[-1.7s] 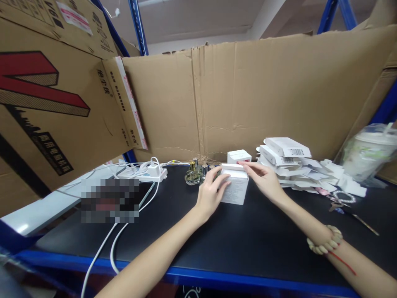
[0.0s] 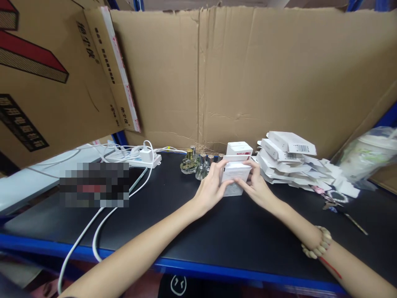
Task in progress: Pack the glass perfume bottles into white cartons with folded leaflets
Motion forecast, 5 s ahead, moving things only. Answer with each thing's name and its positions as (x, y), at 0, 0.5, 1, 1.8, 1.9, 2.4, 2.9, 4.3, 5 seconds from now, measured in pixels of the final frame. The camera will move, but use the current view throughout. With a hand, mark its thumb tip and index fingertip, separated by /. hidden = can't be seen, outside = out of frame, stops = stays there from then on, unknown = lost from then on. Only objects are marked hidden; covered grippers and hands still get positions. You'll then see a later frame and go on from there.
left hand: (231, 180)/(229, 162) (231, 178)/(233, 162) (234, 179)/(217, 156) (240, 191)/(236, 179) (240, 192)/(236, 179) (237, 188)/(228, 166) (235, 191)/(227, 168) (230, 181)/(230, 173) (228, 175)/(230, 171)
right hand: (234, 179)/(238, 165) (238, 176)/(237, 166) (239, 178)/(238, 167) (239, 177)/(235, 164) (239, 178)/(235, 164) (236, 180)/(233, 166) (237, 178)/(232, 169) (244, 168)/(237, 169) (240, 179)/(235, 168)

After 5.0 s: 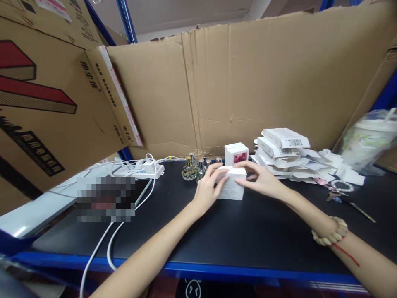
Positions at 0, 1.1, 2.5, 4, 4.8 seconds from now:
white carton with yellow picture: (232, 183) (240, 159) (241, 154) stops
white carton with green flower picture: (286, 138) (286, 138) (220, 171) (235, 203) (233, 204)
left hand: (225, 177)/(228, 172) (217, 176)/(222, 172) (214, 162)/(211, 164) (229, 173)/(230, 169) (230, 171)/(228, 165)
right hand: (237, 180)/(232, 169) (232, 169)/(246, 150) (227, 200)/(227, 167) (240, 168)/(233, 168) (243, 171)/(237, 174)

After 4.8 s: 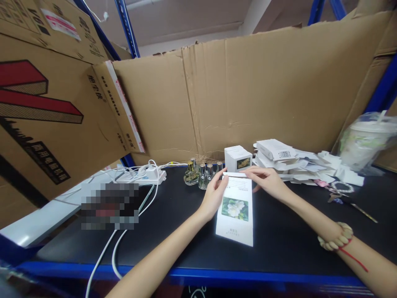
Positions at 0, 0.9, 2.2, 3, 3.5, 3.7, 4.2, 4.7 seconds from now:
white carton with green flower picture: (236, 208) (235, 211) (235, 179) stops
white folded paper insert: hidden hidden hidden (305, 156) (342, 139) (324, 145) (243, 176) (245, 178)
left hand: (232, 175)/(229, 169) (231, 176)/(232, 183) (227, 180)/(223, 170) (223, 181)/(217, 166) (225, 183)/(225, 175) (237, 192)/(235, 179) (236, 188)/(221, 165) (240, 192)/(241, 177)
right hand: (243, 175)/(238, 177) (240, 180)/(232, 179) (240, 187)/(239, 178) (301, 159)/(295, 153) (381, 132)/(364, 129) (357, 132)/(344, 134) (256, 171)/(254, 170) (258, 164)/(252, 161)

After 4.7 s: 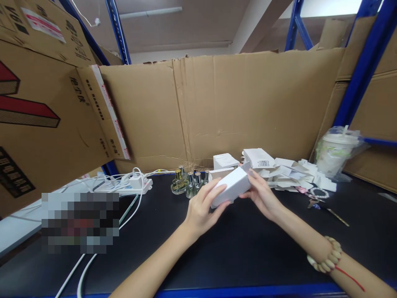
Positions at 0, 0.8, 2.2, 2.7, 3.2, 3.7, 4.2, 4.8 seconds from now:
white carton with green flower picture: (220, 173) (220, 173) (231, 192) (229, 194) (226, 198) (223, 201) (222, 198) (166, 176)
white folded paper insert: (231, 186) (251, 181) (252, 181) (246, 180) (242, 178) (227, 181) (221, 184) hidden
left hand: (226, 201)/(226, 186) (225, 204)/(227, 185) (231, 207)/(230, 200) (233, 207)/(231, 199) (230, 203)/(226, 195) (222, 198)/(213, 179) (221, 194)/(213, 177) (176, 173)/(179, 170)
right hand: (243, 173)/(238, 169) (255, 173)/(241, 164) (239, 185)/(245, 174) (231, 192)/(241, 173) (229, 191)/(234, 173) (228, 194)/(237, 168) (228, 192)/(222, 188) (224, 199)/(214, 186)

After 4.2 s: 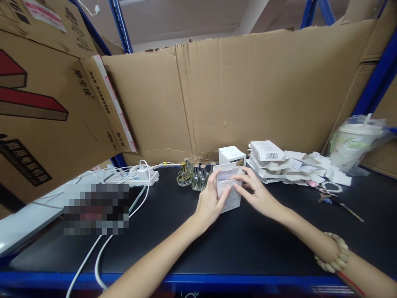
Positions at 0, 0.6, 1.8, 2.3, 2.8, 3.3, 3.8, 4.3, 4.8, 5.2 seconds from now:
white carton with green flower picture: (228, 190) (171, 168) (180, 164) (202, 169) (229, 193) (228, 194) (229, 196) (229, 194) stops
glass perfume bottle: hidden (213, 177) (219, 178) (237, 187) (235, 167) (227, 170) (227, 176) hidden hidden hidden
left hand: (227, 186)/(219, 169) (181, 165)/(185, 162) (171, 156)/(184, 162) (200, 162)/(190, 161) (232, 191)/(221, 175) (231, 191)/(219, 173) (233, 193)/(220, 172) (232, 194)/(219, 171) (233, 194)/(228, 175) (229, 191)/(224, 176)
right hand: (234, 185)/(228, 180) (230, 192)/(219, 179) (216, 177)/(214, 169) (236, 190)/(230, 181) (241, 173)/(239, 160) (230, 173)/(226, 164) (230, 182)/(227, 173) (225, 179)/(232, 187) (236, 172)/(233, 173) (237, 178)/(238, 183)

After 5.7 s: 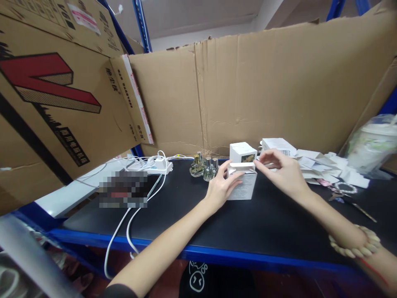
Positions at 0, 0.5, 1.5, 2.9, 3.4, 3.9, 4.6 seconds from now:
white carton with green flower picture: (241, 182) (242, 184) (246, 180) (249, 164) stops
white folded paper insert: hidden hidden hidden (314, 157) (282, 155) (244, 177) (248, 191)
white carton with green flower picture: (279, 147) (279, 147) (279, 147) (279, 147) (279, 147) (279, 147) (277, 131)
left hand: (238, 181)/(242, 173) (237, 179)/(241, 175) (231, 177)/(237, 167) (233, 182)/(241, 182) (239, 179)/(236, 169) (253, 198)/(239, 164) (244, 184)/(241, 162)
right hand: (254, 162)/(252, 162) (245, 171)/(240, 173) (239, 191)/(245, 163) (323, 151)/(322, 159) (312, 140)/(304, 140) (256, 152)/(253, 148) (269, 146)/(281, 129)

